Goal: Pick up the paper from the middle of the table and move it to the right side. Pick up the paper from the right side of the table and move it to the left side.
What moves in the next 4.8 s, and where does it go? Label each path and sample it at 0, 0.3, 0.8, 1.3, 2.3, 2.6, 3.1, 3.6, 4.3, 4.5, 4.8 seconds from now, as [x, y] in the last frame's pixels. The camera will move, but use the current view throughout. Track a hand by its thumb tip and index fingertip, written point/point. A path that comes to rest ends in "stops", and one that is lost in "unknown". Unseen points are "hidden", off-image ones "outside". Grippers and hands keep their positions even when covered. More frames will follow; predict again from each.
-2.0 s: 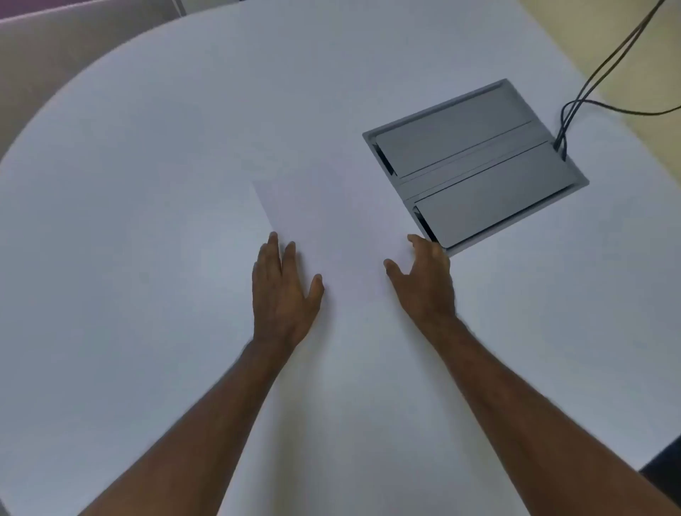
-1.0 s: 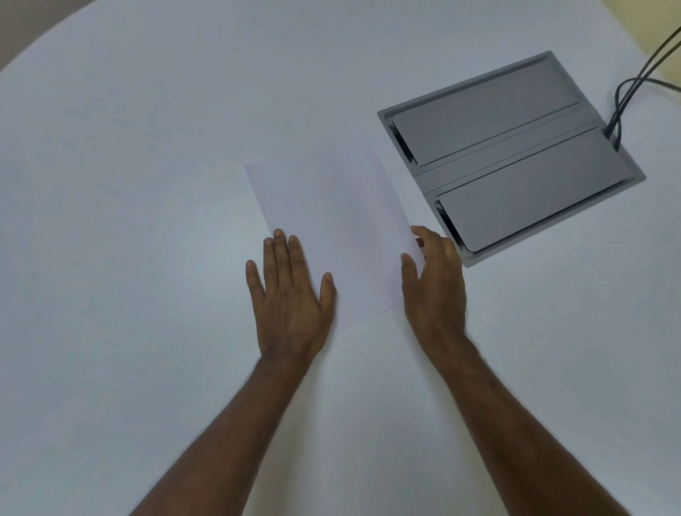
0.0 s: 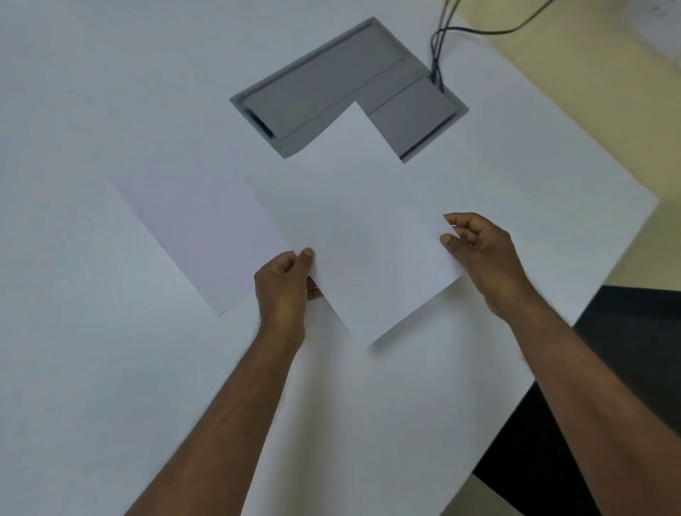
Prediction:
white paper sheet: [360, 220] [414, 270] [441, 301] [448, 307] [451, 298] [455, 285] stops
white paper sheet: [200, 223] [200, 223] [200, 223] [200, 223] [200, 223] [200, 223] [200, 223] [200, 223] [217, 210] [215, 206] [204, 206]
left hand: [307, 254]/[310, 280] [374, 298]/[375, 318] [413, 326]/[413, 349] [413, 339]/[394, 303] [417, 326]/[398, 291] [420, 328]/[400, 290] [272, 271]/[242, 247] [227, 258]/[182, 243] [223, 260]/[178, 243] [212, 258]/[167, 241] [156, 254]/[119, 245]
right hand: [445, 239]/[442, 222] [495, 277]/[489, 262] [461, 314]/[486, 291] [470, 325]/[496, 297] [474, 315]/[499, 287] [475, 312]/[503, 285] [351, 245]/[364, 224] [282, 226]/[304, 198] [286, 206]/[289, 195] [287, 207]/[288, 198] [274, 231]/[279, 221]

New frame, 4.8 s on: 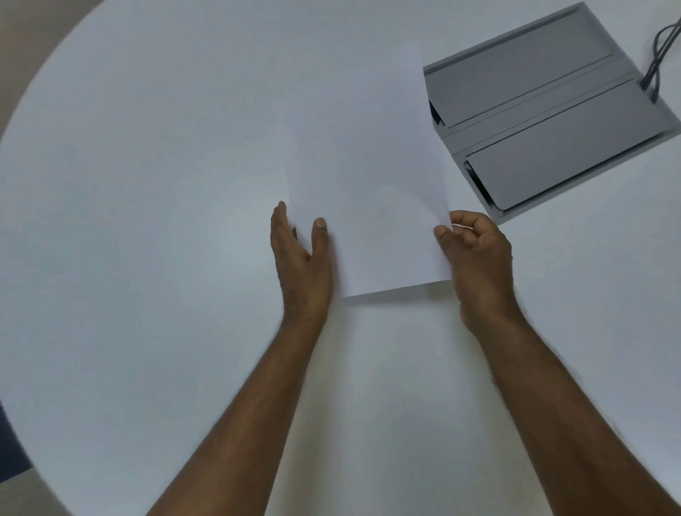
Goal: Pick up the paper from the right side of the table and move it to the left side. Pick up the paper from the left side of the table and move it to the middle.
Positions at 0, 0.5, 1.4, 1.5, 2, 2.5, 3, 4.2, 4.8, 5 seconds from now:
white paper sheet: [367, 183] [252, 228] [150, 270] [145, 263] [142, 260] [138, 259] [132, 268] stops
white paper sheet: hidden [424, 199] [424, 199] [424, 199] [424, 199] [424, 199] [424, 199] [424, 199] [364, 195] [370, 198]
left hand: [319, 222]/[283, 205] [161, 235]/[168, 254] [65, 233]/[52, 210] [74, 264]/[46, 237] [81, 288]/[49, 258] [79, 289]/[44, 259] [80, 293]/[44, 262] [352, 228]/[319, 193] [353, 230]/[324, 198] [353, 233]/[330, 201]
right hand: [439, 226]/[446, 217] [279, 315]/[292, 303] [163, 320]/[220, 281] [160, 317]/[218, 280] [160, 316]/[213, 280] [161, 317]/[211, 283] [166, 313]/[211, 284] [403, 217]/[454, 193] [436, 200]/[456, 189] [451, 206]/[455, 204]

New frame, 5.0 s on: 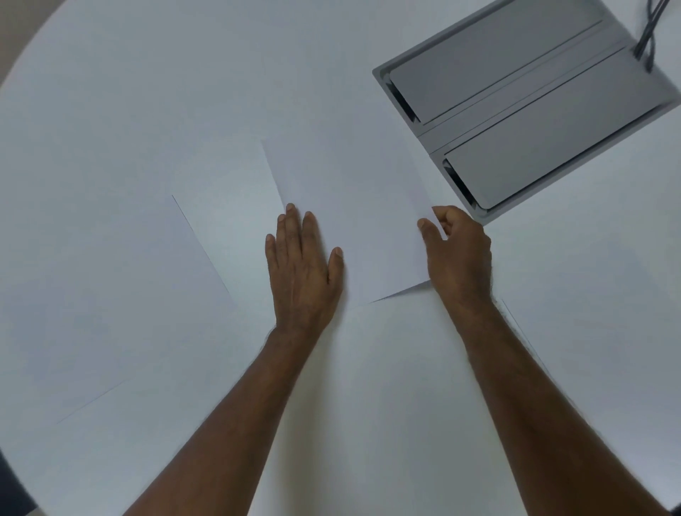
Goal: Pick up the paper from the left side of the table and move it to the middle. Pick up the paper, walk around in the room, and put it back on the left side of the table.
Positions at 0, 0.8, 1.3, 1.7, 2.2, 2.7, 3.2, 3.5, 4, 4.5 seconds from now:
white paper sheet: [353, 200] [242, 413] outside hidden hidden hidden hidden hidden outside outside
left hand: [330, 249]/[304, 217] [142, 450]/[170, 443] outside unknown
right hand: [428, 215]/[434, 210] [354, 495]/[349, 476] outside unknown

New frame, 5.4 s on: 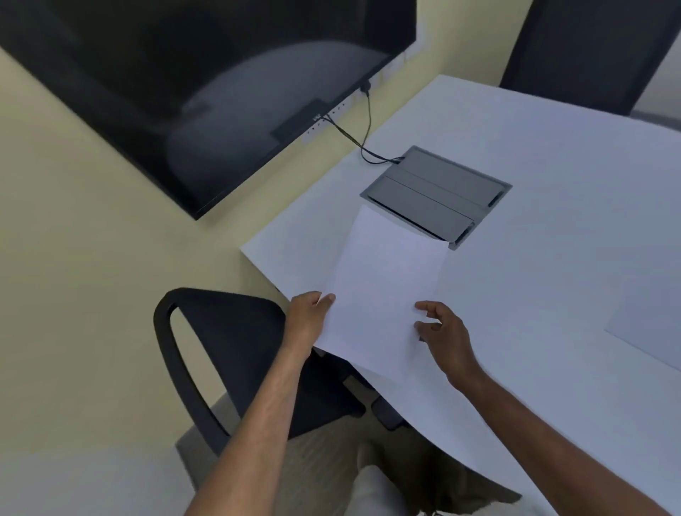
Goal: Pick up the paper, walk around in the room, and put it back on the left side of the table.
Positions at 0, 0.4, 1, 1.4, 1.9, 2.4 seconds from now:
white paper sheet: [381, 291] [360, 278] stops
left hand: [332, 297]/[312, 312] [329, 271]/[313, 275] [326, 276]/[323, 275] [327, 293]/[332, 278] stops
right hand: [418, 325]/[415, 309] [388, 309]/[390, 295] [357, 328]/[371, 309] [358, 327]/[370, 312] stops

